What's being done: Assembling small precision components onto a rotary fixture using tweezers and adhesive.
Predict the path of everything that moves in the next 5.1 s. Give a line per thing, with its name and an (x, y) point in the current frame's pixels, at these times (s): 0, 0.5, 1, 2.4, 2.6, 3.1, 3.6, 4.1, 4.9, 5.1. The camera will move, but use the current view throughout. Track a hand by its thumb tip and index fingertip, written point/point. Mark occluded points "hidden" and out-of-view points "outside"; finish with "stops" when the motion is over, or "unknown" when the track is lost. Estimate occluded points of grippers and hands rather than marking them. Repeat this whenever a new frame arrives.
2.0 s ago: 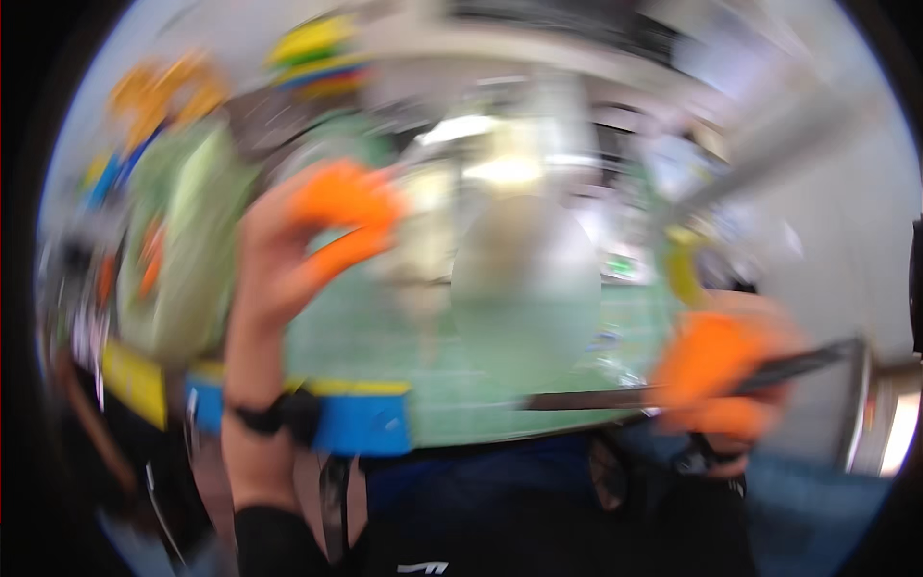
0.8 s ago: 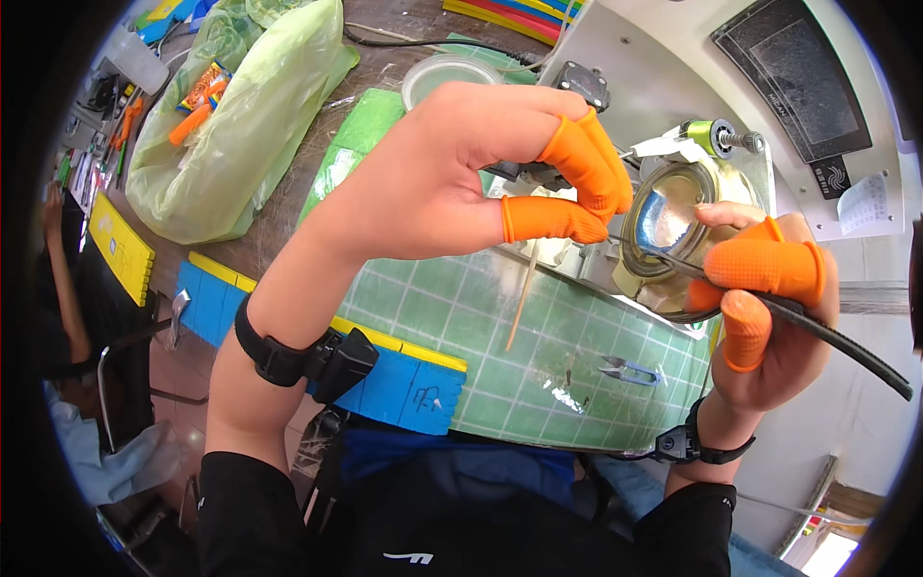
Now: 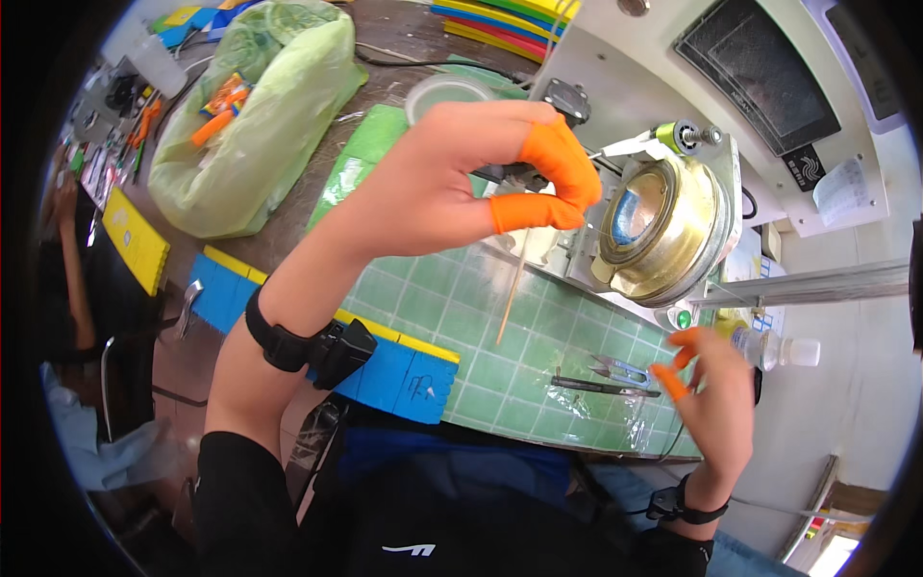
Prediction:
left hand: (564, 227)/(564, 205) (475, 431)/(467, 423) (101, 478)/(91, 472) (464, 529)/(472, 521) (457, 520)/(457, 508) (328, 494)/(318, 475) (99, 409)/(86, 400) (213, 384)/(203, 373) (222, 371)/(214, 360) (161, 378)/(144, 361)
right hand: (665, 374)/(684, 352) (742, 423)/(755, 415) (738, 429)/(750, 403) (479, 519)/(492, 508) (462, 518)/(477, 506) (354, 494)/(350, 487) (362, 459)/(322, 400) (385, 454)/(340, 390) (390, 449)/(348, 379) (390, 447)/(350, 380)

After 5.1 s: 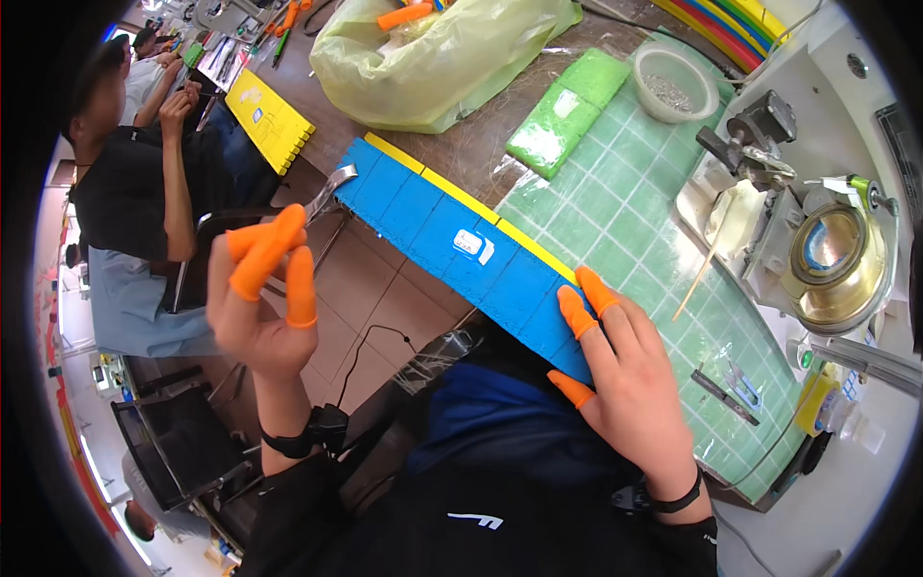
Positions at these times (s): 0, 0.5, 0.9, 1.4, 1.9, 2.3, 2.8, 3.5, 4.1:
left hand: (318, 246)/(307, 217) (745, 94)/(751, 73) (728, 84)/(745, 81) (740, 75)/(756, 72) (720, 89)/(717, 75) (711, 76)/(723, 70) (709, 70)/(713, 69) (681, 109)/(687, 99) (685, 96)/(685, 92)
right hand: (572, 382)/(572, 300) (758, 419)/(782, 388) (778, 424)/(790, 409) (788, 423)/(797, 413) (730, 430)/(741, 424) (726, 429)/(739, 429) (719, 429)/(729, 418) (694, 446)/(707, 434) (690, 450)/(701, 438)

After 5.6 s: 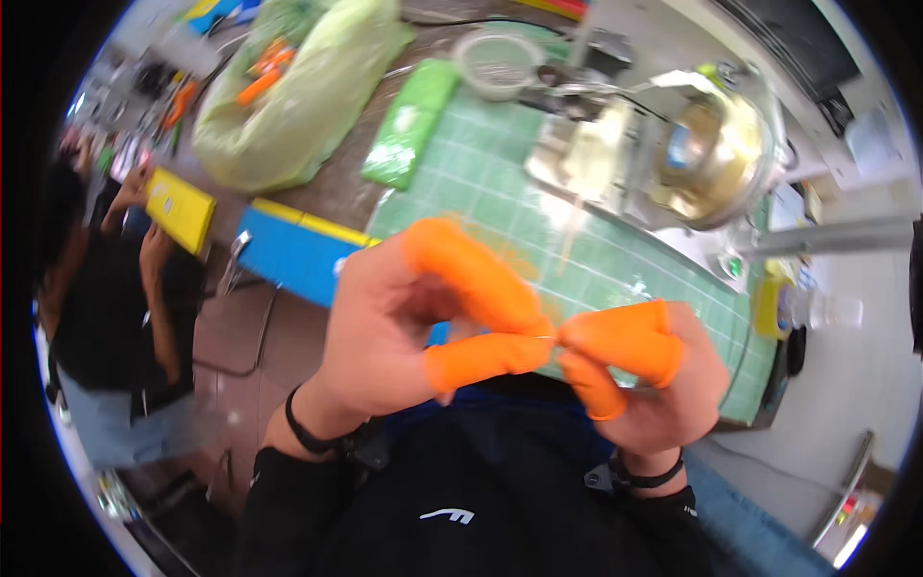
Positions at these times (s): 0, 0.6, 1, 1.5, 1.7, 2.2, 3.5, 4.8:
left hand: (524, 359)/(497, 299) (609, 277)/(571, 241) (612, 329)/(599, 267) (565, 291)/(584, 260) (557, 240)/(597, 216) (573, 37)/(580, 25) (570, 52)/(591, 38) (546, 81)/(581, 65)
right hand: (539, 352)/(564, 309) (659, 309)/(685, 295) (621, 298)/(651, 277) (600, 288)/(621, 264) (614, 233)/(631, 224) (610, 92)/(598, 76) (610, 74)/(610, 69) (597, 76)/(611, 72)

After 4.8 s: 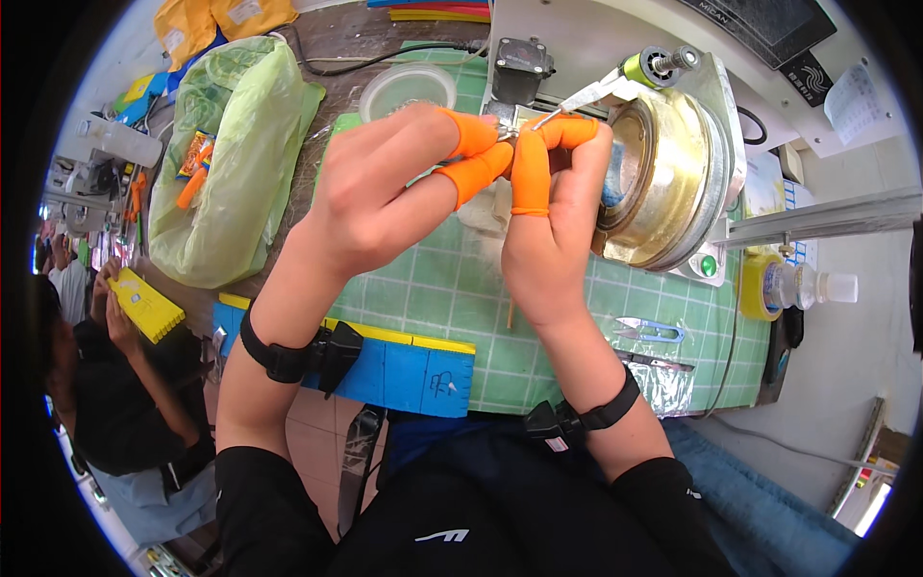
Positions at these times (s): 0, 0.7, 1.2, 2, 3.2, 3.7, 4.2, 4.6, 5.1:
left hand: (456, 171)/(488, 149) (480, 160)/(484, 146) (475, 172)/(479, 155) (460, 170)/(476, 151) (481, 204)/(498, 140) (578, 299)/(618, 237) (827, 456)/(849, 436) (872, 455)/(876, 427) unknown

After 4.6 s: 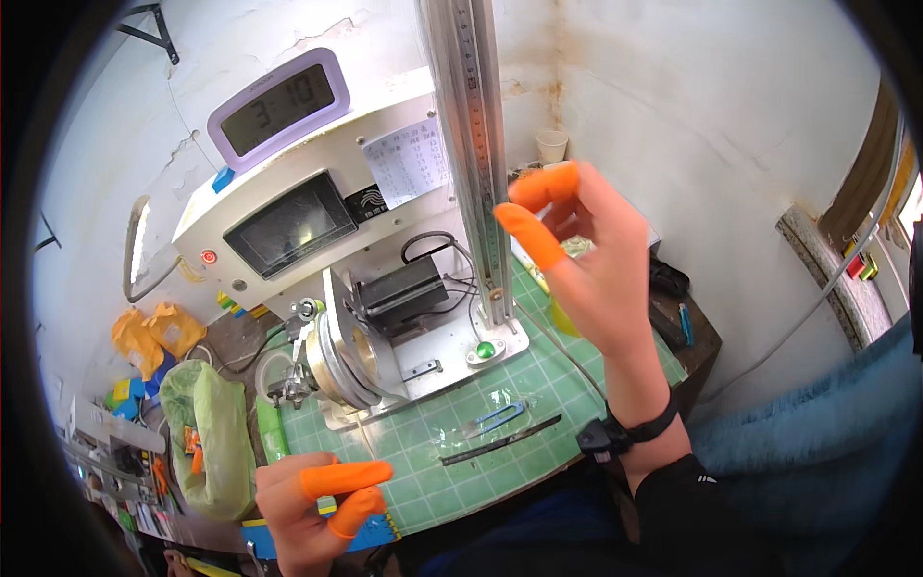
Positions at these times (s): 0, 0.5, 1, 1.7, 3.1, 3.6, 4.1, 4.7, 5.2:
left hand: (385, 488)/(373, 468) (367, 453)/(365, 422) (471, 357)/(458, 304) (403, 335)/(412, 294) (312, 388)/(319, 364) (247, 454)/(255, 385) outside (230, 510)/(215, 494) (294, 433)/(285, 418)
right hand: (504, 219)/(529, 206) (479, 310)/(490, 291) (494, 181)/(526, 177) (427, 387)/(426, 354) (426, 471)/(434, 404) outside/(520, 552) outside (353, 440)/(353, 434) (338, 413)/(328, 406)

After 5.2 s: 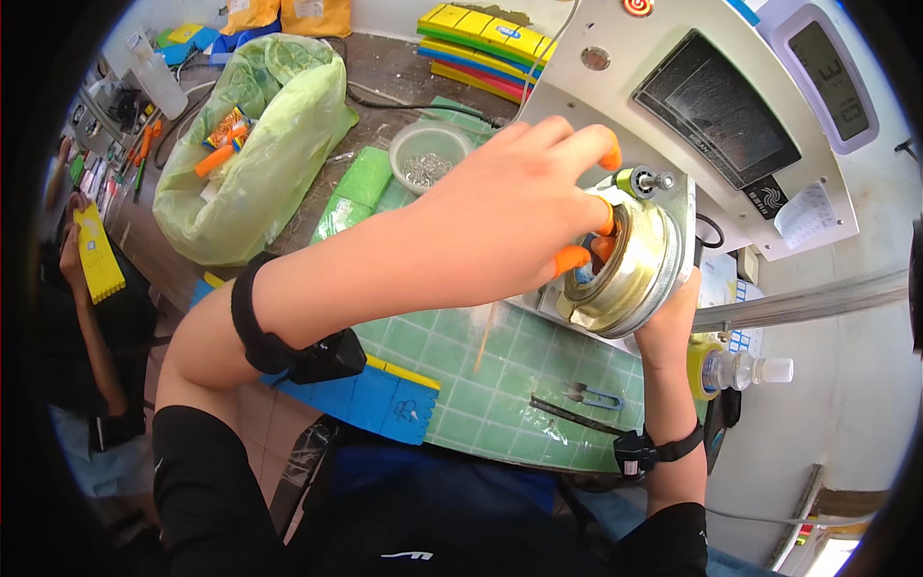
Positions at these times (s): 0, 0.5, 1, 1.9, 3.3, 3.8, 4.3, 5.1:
left hand: (570, 248)/(594, 221) (448, 378)/(415, 361) (388, 214)/(406, 182) (427, 184)/(449, 160) (531, 167)/(534, 155) (511, 170)/(518, 157) (496, 183)/(501, 171) (435, 161)/(464, 131)
right hand: (612, 268)/(612, 250) (706, 340)/(708, 322) (665, 311)/(669, 296) (666, 286)/(675, 274) (752, 322)/(754, 318) (749, 328)/(753, 315) (722, 338)/(727, 323) (507, 253)/(509, 219)

